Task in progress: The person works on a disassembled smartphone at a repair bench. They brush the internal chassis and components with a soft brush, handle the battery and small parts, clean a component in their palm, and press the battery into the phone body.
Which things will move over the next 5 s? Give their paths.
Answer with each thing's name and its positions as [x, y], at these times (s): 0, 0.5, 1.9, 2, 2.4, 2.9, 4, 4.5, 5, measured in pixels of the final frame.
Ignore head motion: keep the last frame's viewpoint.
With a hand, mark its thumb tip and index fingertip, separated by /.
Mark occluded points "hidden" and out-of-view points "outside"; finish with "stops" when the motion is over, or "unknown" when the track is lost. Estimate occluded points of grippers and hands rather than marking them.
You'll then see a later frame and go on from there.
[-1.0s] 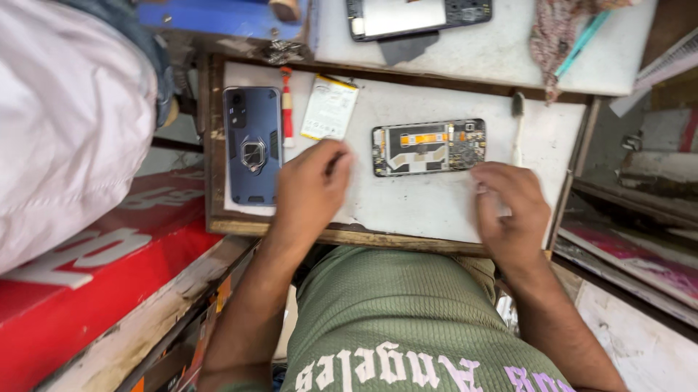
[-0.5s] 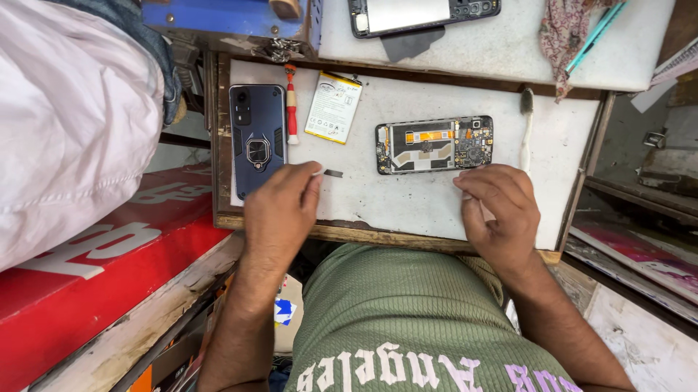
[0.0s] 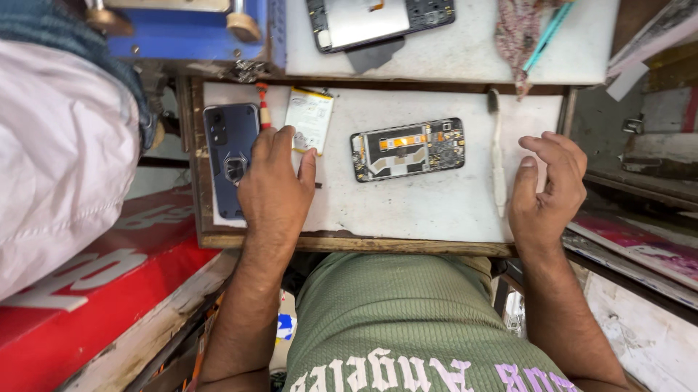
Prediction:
white phone battery with yellow edges: [309, 121] [305, 117] [305, 117] [305, 117] [314, 121] [348, 155] [396, 152] stops
left hand: [312, 155]/[288, 132] [317, 166]/[307, 147] [299, 175]/[289, 158] [309, 162]/[295, 138] [316, 154]/[298, 123] [345, 194]/[341, 156] [330, 183]/[327, 165] [319, 193]/[312, 178] [340, 175]/[331, 142]
right hand: [530, 160]/[524, 151] [509, 150]/[512, 133] [450, 173]/[440, 153] [448, 181]/[438, 158] [461, 177]/[448, 155] [409, 183]/[409, 147] [448, 182]/[439, 162] [393, 226]/[375, 212] [428, 201]/[416, 190]

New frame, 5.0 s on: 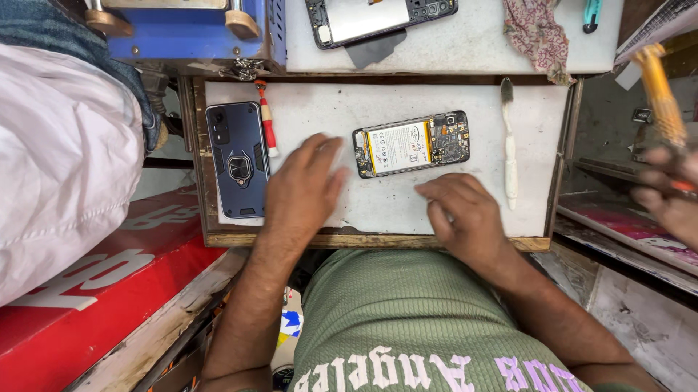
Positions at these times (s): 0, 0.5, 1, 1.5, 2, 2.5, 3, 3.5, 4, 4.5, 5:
white phone battery with yellow edges: [398, 147] [404, 169] [405, 169] [406, 181] [412, 174] [411, 169] [412, 170] [338, 140] [300, 129] stops
opened smartphone chassis with circuit board: [411, 145] [410, 156] [410, 156] [413, 155] [414, 159] [415, 155] [416, 156] [410, 157] stops
floral patterned cloth rag: [537, 35] [537, 35] [537, 35] [537, 35] [537, 35] [537, 35] [537, 35] [537, 35] [537, 35] [542, 5] hidden
left hand: [344, 172]/[334, 139] [386, 213]/[378, 182] [391, 192]/[386, 163] [394, 191]/[382, 175] [399, 192]/[395, 162] [400, 192]/[395, 163] [410, 200]/[394, 164] [351, 174]/[326, 130] [316, 154]/[298, 133] [286, 167]/[276, 153] [271, 167]/[266, 156]
right hand: [433, 196]/[420, 186] [441, 168]/[435, 148] [433, 159]/[432, 136] [438, 166]/[443, 148] [442, 159]/[445, 138] [434, 152]/[438, 136] [442, 153]/[447, 148] [467, 142]/[461, 134] [526, 112]/[525, 101] [574, 16]/outside unknown

